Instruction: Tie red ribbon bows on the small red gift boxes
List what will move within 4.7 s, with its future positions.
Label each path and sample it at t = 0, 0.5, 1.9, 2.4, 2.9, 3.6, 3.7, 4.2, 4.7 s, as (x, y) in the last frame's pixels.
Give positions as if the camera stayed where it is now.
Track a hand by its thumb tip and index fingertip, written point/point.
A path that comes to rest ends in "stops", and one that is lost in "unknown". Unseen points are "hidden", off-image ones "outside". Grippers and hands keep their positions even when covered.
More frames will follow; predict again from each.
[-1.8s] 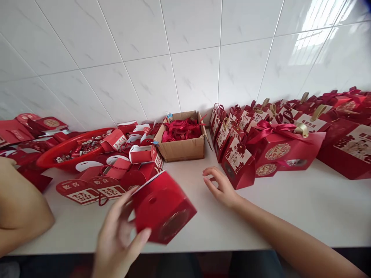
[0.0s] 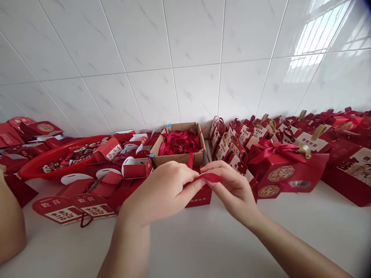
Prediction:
small red gift box: (199, 194) (199, 194) (196, 187) (191, 197) (192, 200) (190, 200) (189, 199) (189, 196) (192, 197)
red satin ribbon: (206, 177) (197, 170) hidden (236, 217) (232, 220) (224, 216) (223, 216) (207, 203) (205, 195)
left hand: (203, 182)/(188, 198) (196, 176)/(186, 196) (194, 178)/(194, 169) (191, 195)/(200, 181) (193, 198)/(203, 183) (194, 184)/(194, 186) (194, 180)/(194, 183) (195, 160)/(195, 166) (195, 187)/(182, 186)
right hand: (210, 180)/(202, 174) (216, 161)/(212, 156) unknown

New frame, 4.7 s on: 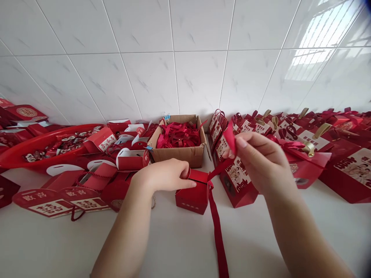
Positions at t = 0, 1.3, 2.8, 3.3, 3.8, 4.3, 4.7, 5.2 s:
small red gift box: (193, 192) (201, 194) (202, 193) (201, 193) (199, 193) (196, 195) stops
red satin ribbon: (212, 193) (227, 203) (220, 185) (194, 174) (208, 187) (199, 180) stops
left hand: (197, 182)/(183, 181) (192, 181)/(190, 173) (174, 140)/(180, 144) (113, 119)/(119, 124) (192, 174)/(188, 180) (181, 188)/(181, 186) (175, 187)/(181, 185) (169, 188)/(174, 188)
right hand: (238, 142)/(233, 148) (206, 170)/(207, 178) (215, 168)/(217, 172) (218, 199)/(223, 187) (221, 189)/(227, 192) (215, 176)/(213, 181) (211, 174)/(209, 178) (221, 173)/(217, 177)

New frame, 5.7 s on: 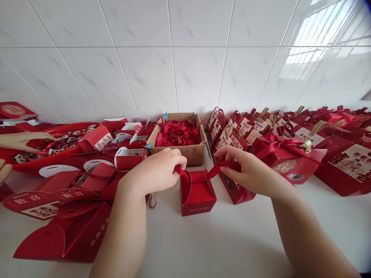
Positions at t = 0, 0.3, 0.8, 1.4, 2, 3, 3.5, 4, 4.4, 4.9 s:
small red gift box: (197, 193) (197, 193) (197, 193) (197, 193) (197, 193) (217, 207) stops
red satin ribbon: (198, 179) (198, 179) (199, 180) (205, 179) (207, 180) (222, 196) (214, 193) (214, 193) (216, 193) (217, 196)
left hand: (173, 173)/(175, 177) (177, 162)/(180, 166) (180, 148)/(185, 142) (165, 142)/(167, 136) (182, 130)/(184, 127) (175, 122)/(174, 121) (188, 126)/(186, 127) (195, 129)/(192, 132) (190, 126)/(188, 131) (191, 128)/(188, 133)
right hand: (225, 168)/(217, 160) (240, 163)/(227, 155) (244, 151)/(241, 147) (247, 136)/(251, 142) (252, 135)/(255, 139) (272, 131)/(272, 145) (253, 132)/(252, 136) (260, 128)/(256, 132) (261, 129)/(259, 134) (268, 130)/(266, 138)

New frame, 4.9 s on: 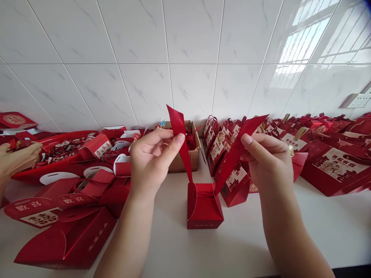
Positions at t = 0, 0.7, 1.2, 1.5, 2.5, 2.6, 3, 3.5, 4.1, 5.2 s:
red satin ribbon: (204, 192) (206, 194) (208, 193) (205, 189) (203, 188) (203, 188) (213, 155) (211, 157) (211, 161) (201, 154)
left hand: (183, 137)/(181, 141) (191, 141)/(190, 144) (184, 136)/(182, 140) (182, 133)/(181, 133) (184, 133)/(183, 135) (184, 134)/(183, 135) (216, 159)/(215, 160) (214, 157)/(212, 162) (213, 164)/(213, 170) (196, 158)/(195, 156)
right hand: (244, 138)/(243, 144) (247, 138)/(247, 144) (248, 137)/(248, 142) (249, 135)/(249, 138) (244, 135)/(242, 142) (243, 135)/(242, 141) (217, 152)/(213, 148) (215, 156)/(212, 166) (218, 151)/(215, 163) (212, 157)/(210, 166)

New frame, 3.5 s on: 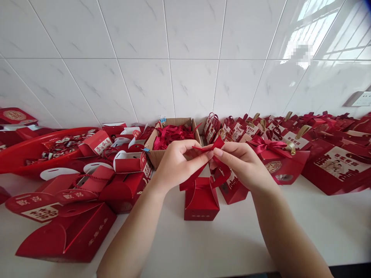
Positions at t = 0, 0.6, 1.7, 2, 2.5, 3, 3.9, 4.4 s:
red satin ribbon: (211, 154) (211, 157) (200, 151) (202, 147) (198, 166) (202, 186) (204, 191) (205, 193)
left hand: (214, 154)/(212, 159) (213, 161)/(212, 167) (195, 155)/(195, 152) (188, 149)/(191, 145) (163, 155)/(165, 153) (142, 179)/(141, 181) (134, 184)/(136, 186) (189, 205)/(185, 182)
right hand: (215, 153)/(211, 163) (217, 147)/(214, 160) (212, 154)/(210, 163) (219, 145)/(223, 160) (241, 167)/(245, 179) (262, 187)/(272, 202) (274, 203)/(281, 216) (253, 208)/(248, 201)

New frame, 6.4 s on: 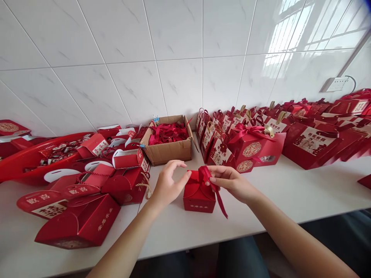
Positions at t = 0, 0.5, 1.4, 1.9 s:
red satin ribbon: (205, 176) (202, 179) (195, 177) (201, 173)
left hand: (190, 172)/(188, 169) (204, 167)/(201, 171) (197, 177)/(190, 188) (202, 145)/(203, 151)
right hand: (211, 179)/(202, 171) (201, 176)/(200, 176) (198, 177)/(194, 180) (196, 180)/(200, 191)

